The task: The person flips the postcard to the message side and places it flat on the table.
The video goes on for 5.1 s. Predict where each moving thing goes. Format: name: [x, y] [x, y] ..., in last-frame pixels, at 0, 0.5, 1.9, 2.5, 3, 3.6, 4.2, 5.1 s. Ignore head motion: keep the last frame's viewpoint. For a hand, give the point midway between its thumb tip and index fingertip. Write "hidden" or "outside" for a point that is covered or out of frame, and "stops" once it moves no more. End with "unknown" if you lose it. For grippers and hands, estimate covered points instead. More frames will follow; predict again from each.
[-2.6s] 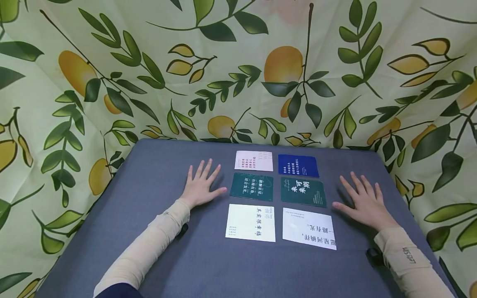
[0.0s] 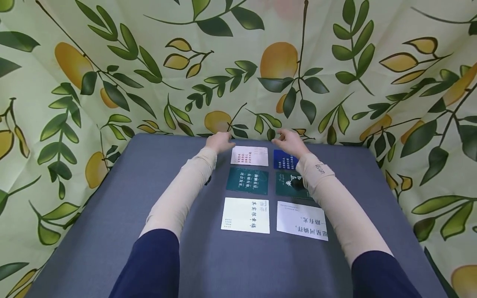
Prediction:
left hand: [235, 140] [239, 147] [237, 145] [235, 146] [235, 144] [234, 142] [235, 148] [239, 154]
right hand: [278, 136] [272, 147] [271, 154] [274, 151] [274, 147] [275, 145] [272, 148] [267, 157]

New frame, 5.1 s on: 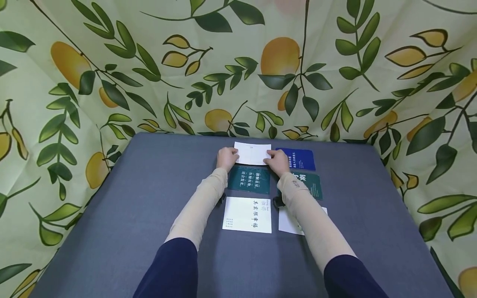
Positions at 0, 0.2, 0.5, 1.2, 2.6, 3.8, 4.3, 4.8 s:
left hand: [240, 153] [239, 154] [240, 156] [238, 156] [252, 146] [274, 147] stops
right hand: [268, 155] [268, 156] [268, 158] [267, 159] [276, 145] [324, 156] stops

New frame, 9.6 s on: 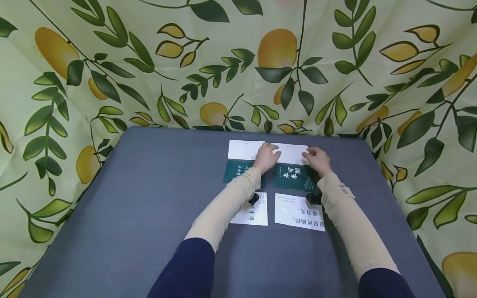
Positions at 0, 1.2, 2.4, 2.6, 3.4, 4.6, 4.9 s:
green postcard with lines of small text: [238, 171] [247, 174] [246, 170] [245, 169] [246, 169] [249, 165] [250, 166]
left hand: [282, 149] [242, 160] [229, 171] [228, 171] [228, 167] stops
right hand: [309, 151] [268, 160] [266, 173] [265, 173] [268, 169] [274, 164] [273, 163]

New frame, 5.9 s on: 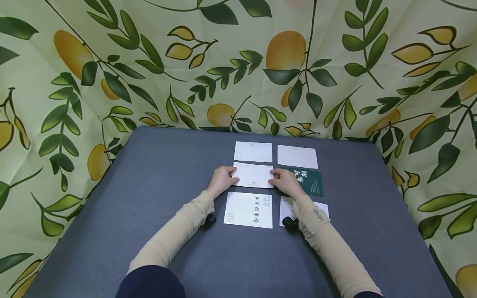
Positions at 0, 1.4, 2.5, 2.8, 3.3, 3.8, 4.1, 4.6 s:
left hand: [239, 175] [246, 172] [288, 176] [287, 175] [285, 173] [282, 173] stops
right hand: [273, 177] [276, 176] [326, 178] stops

